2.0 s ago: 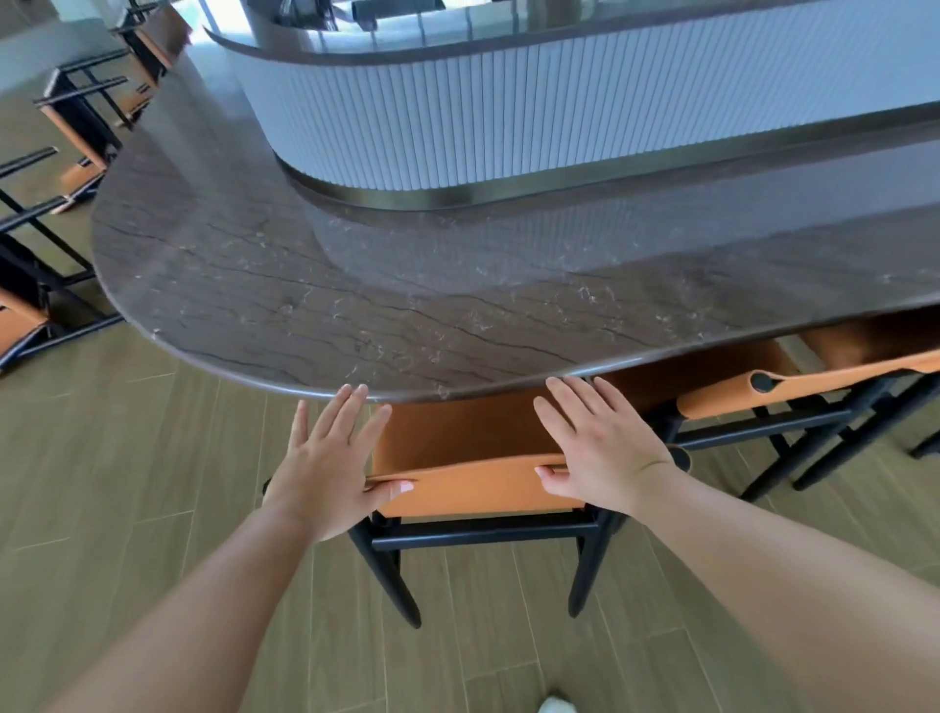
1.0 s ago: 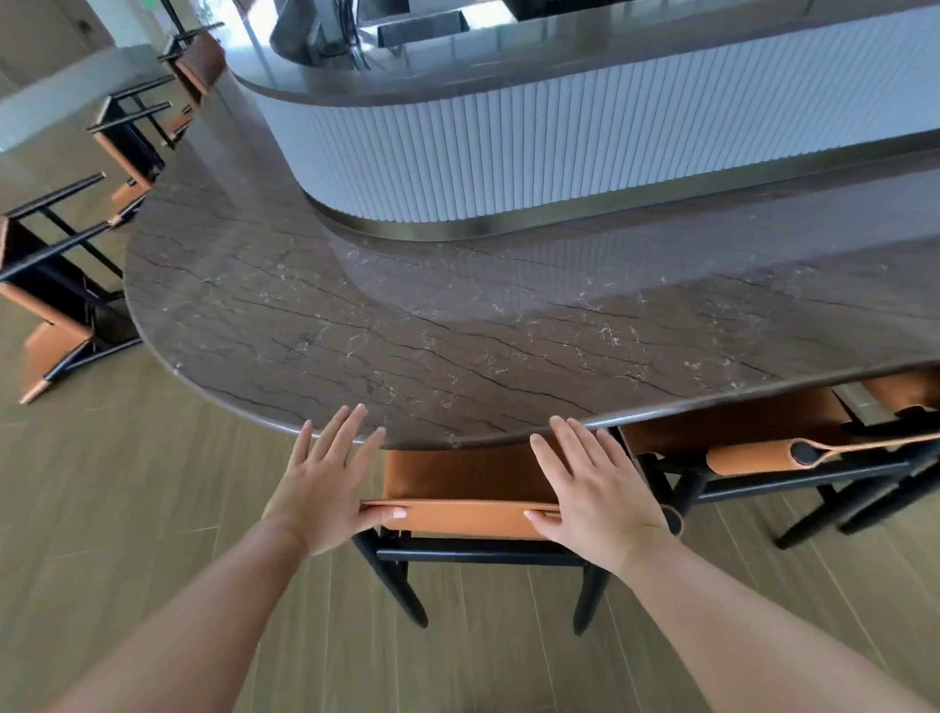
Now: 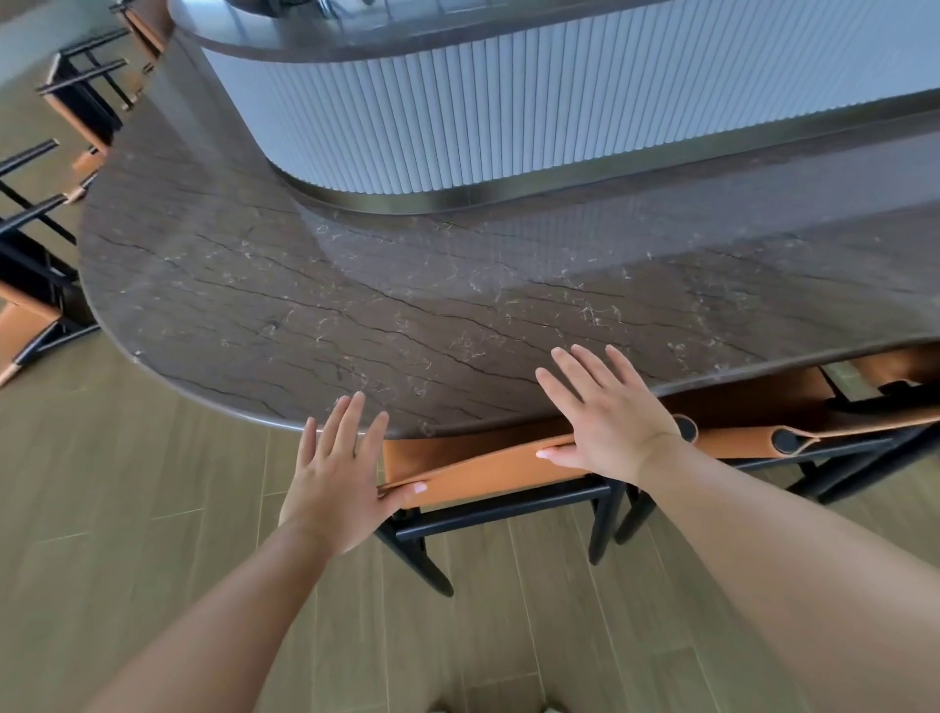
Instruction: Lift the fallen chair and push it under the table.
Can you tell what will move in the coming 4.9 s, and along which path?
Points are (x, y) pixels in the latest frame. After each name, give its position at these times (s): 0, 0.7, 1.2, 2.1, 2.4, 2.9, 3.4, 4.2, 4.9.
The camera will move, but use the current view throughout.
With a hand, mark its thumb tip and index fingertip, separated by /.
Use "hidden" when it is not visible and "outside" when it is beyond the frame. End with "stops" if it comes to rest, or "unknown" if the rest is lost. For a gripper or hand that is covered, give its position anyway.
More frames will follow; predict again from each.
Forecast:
orange leather chair with black frame: (482, 475) (501, 478) (477, 465) (451, 468) (456, 470) (468, 480) (477, 478) (493, 484) (442, 588)
left hand: (423, 482)/(377, 417) (440, 488)/(400, 431) (406, 465)/(379, 404) (384, 464)/(356, 401) (389, 467)/(358, 404) (406, 485)/(378, 422) (414, 486)/(391, 421) (432, 481)/(408, 417) (270, 527)/(289, 507)
right hand: (547, 456)/(552, 375) (565, 464)/(581, 383) (535, 456)/(554, 380) (510, 459)/(514, 390) (515, 457)/(523, 392) (533, 466)/(548, 402) (543, 464)/(560, 399) (548, 463)/(567, 394) (426, 519)/(441, 470)

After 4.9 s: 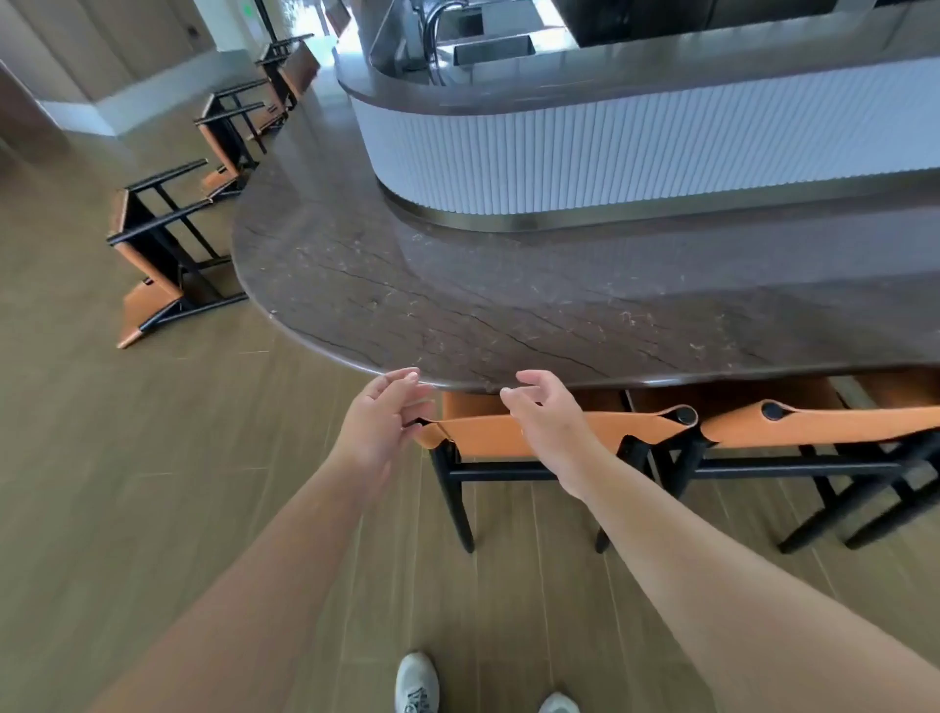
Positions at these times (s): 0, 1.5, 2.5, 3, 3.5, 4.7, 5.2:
left hand: (410, 379)/(418, 375) outside outside outside outside outside outside
right hand: (504, 388)/(513, 371) outside outside outside outside outside outside

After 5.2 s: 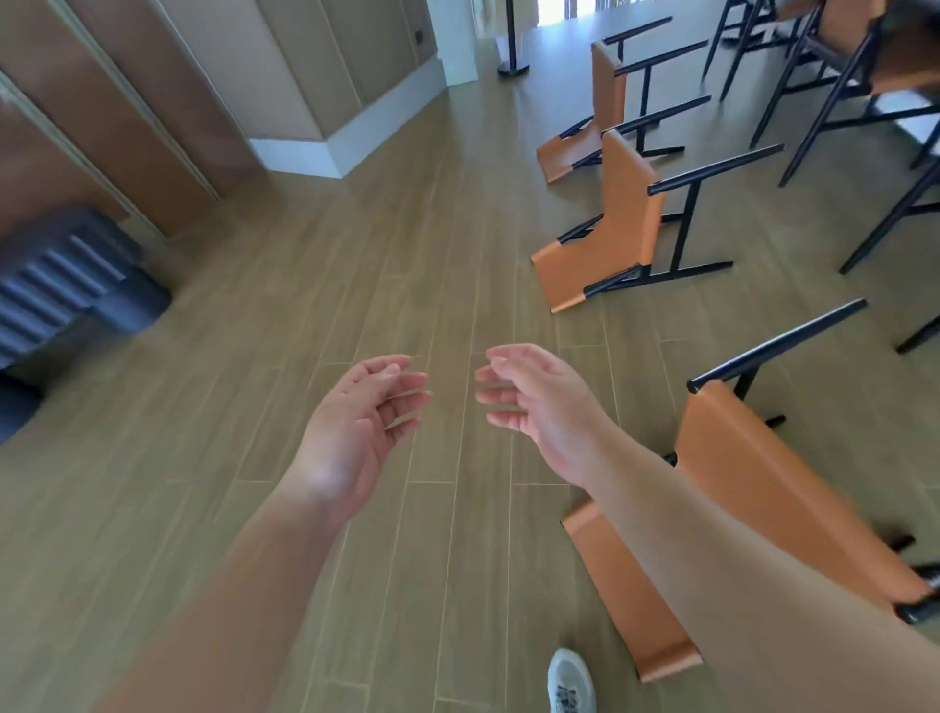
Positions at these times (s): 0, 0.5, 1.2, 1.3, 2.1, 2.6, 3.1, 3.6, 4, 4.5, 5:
orange leather chair with black frame: (742, 507) (742, 507) (742, 507) (742, 507) (742, 507) (742, 507) (707, 536) (712, 535) (730, 522) (821, 469) (901, 406)
left hand: (391, 375)/(408, 364) (554, 291)/(569, 289) (593, 308)/(608, 313) (599, 326)/(615, 330) (640, 507)/(647, 525) (609, 569)/(618, 553) (573, 543)/(612, 551) (579, 544)/(612, 552) (587, 525)/(630, 537) (666, 462)/(714, 471) (753, 411)/(790, 404)
right hand: (495, 365)/(483, 360) (632, 313)/(623, 308) (642, 350)/(644, 343) (655, 377)/(655, 367) (668, 589)/(672, 585) (620, 625)/(642, 614) (628, 636)/(643, 605) (629, 638)/(644, 606) (652, 634)/(666, 595) (758, 586)/(771, 546) (883, 523)/(883, 509)

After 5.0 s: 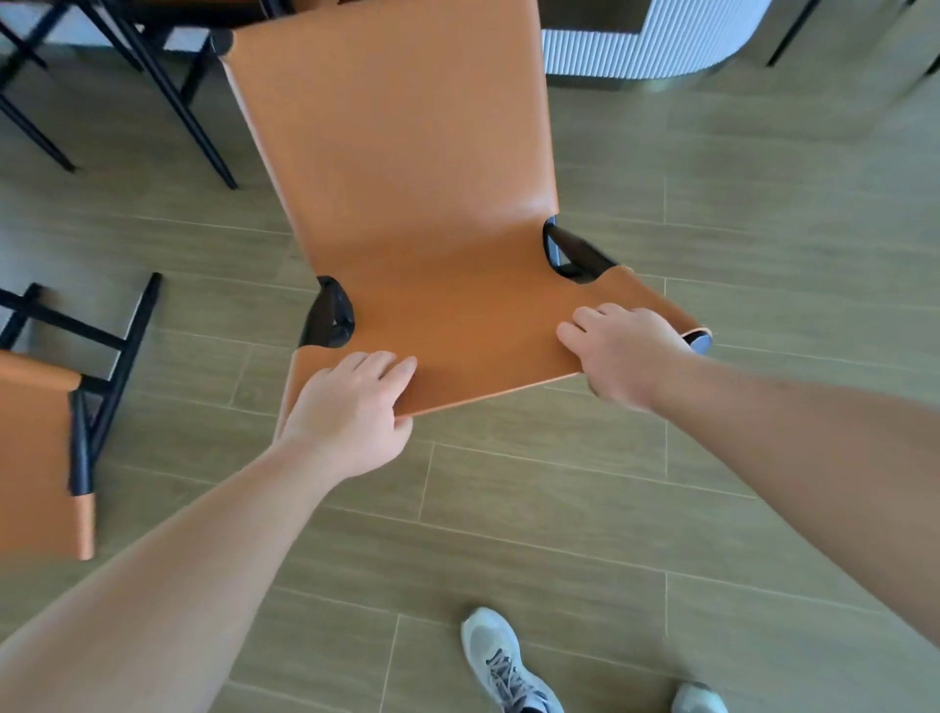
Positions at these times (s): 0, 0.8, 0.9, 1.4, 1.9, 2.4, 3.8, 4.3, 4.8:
orange leather chair with black frame: (433, 243) (416, 179) (415, 173) (410, 130) (412, 138) (416, 155) (416, 90) (406, 71) (395, 32)
left hand: (395, 421)/(400, 365) (379, 318)/(379, 223) (371, 301)/(372, 207) (362, 236)/(365, 155) (295, 241)/(342, 219) (258, 256)/(306, 251) (312, 64)/outside outside outside
right hand: (595, 353)/(571, 339) (538, 276)/(538, 242) (533, 259)/(532, 225) (514, 190)/(506, 164) (552, 186)/(522, 175) (527, 225)/(486, 229) (436, 38)/outside outside outside

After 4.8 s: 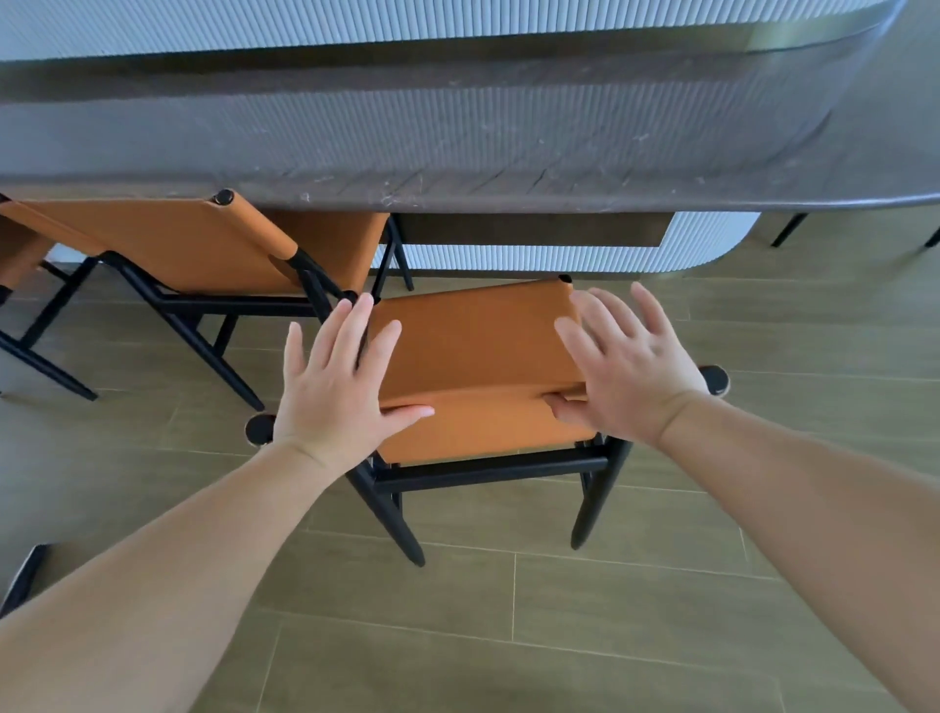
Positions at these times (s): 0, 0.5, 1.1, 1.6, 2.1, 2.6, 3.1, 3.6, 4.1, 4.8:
orange leather chair with black frame: (477, 404) (467, 274) (441, 220) (393, 174) (406, 163) (442, 157) (486, 159) (485, 167) (442, 163) (408, 172)
left hand: (428, 408)/(387, 324) (419, 262)/(382, 182) (386, 191)/(365, 137) (359, 129)/(350, 64) (367, 124)/(352, 69) (394, 129)/(361, 83) (441, 137)/(406, 96) (439, 146)/(411, 100) (405, 130)/(390, 81) (370, 147)/(355, 102)
right hand: (555, 407)/(571, 328) (523, 261)/(534, 175) (472, 184)/(502, 113) (437, 142)/(469, 78) (442, 130)/(478, 67) (476, 119)/(495, 56) (521, 120)/(535, 68) (518, 128)/(543, 85) (485, 143)/(518, 103) (448, 164)/(480, 115)

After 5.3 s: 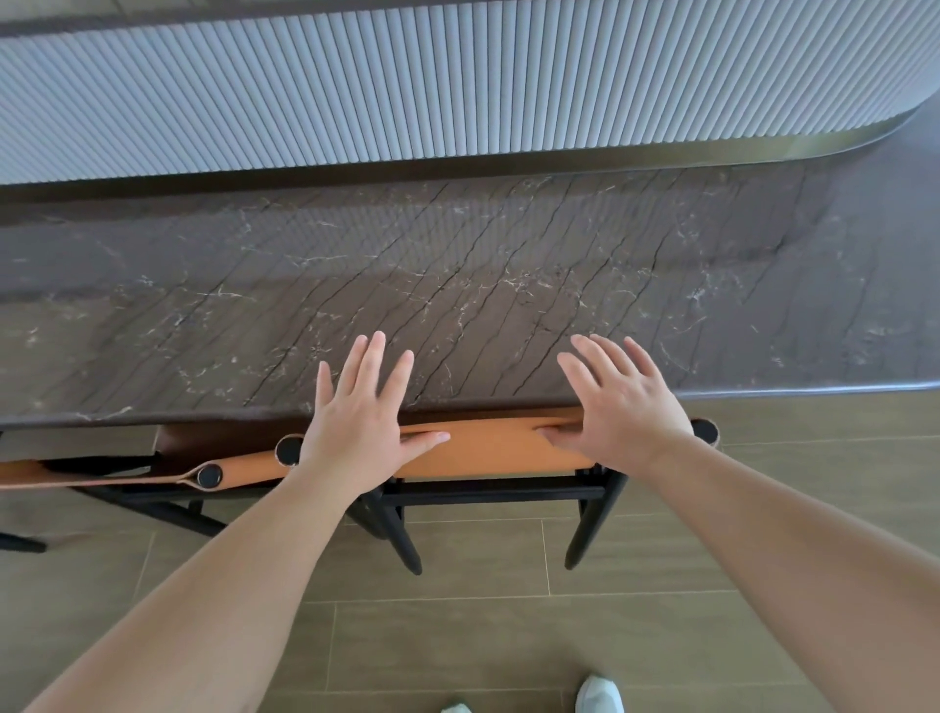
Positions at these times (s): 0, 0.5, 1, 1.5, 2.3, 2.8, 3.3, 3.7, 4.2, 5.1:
orange leather chair with black frame: (492, 448) (520, 439) (518, 452) (472, 452) (493, 453) (496, 455) (492, 467) (519, 507) (519, 507) hidden
left hand: (445, 430)/(401, 352) (475, 424)/(434, 356) (473, 442)/(440, 373) (423, 442)/(396, 367) (444, 448)/(407, 381) (446, 449)/(414, 384) (441, 479)/(416, 401) (380, 535)/(382, 517) outside unknown
right hand: (546, 436)/(570, 362) (575, 416)/(593, 340) (577, 435)/(602, 364) (529, 449)/(559, 386) (552, 442)/(572, 379) (548, 445)/(568, 383) (535, 464)/(557, 390) (502, 500)/(494, 464) outside unknown

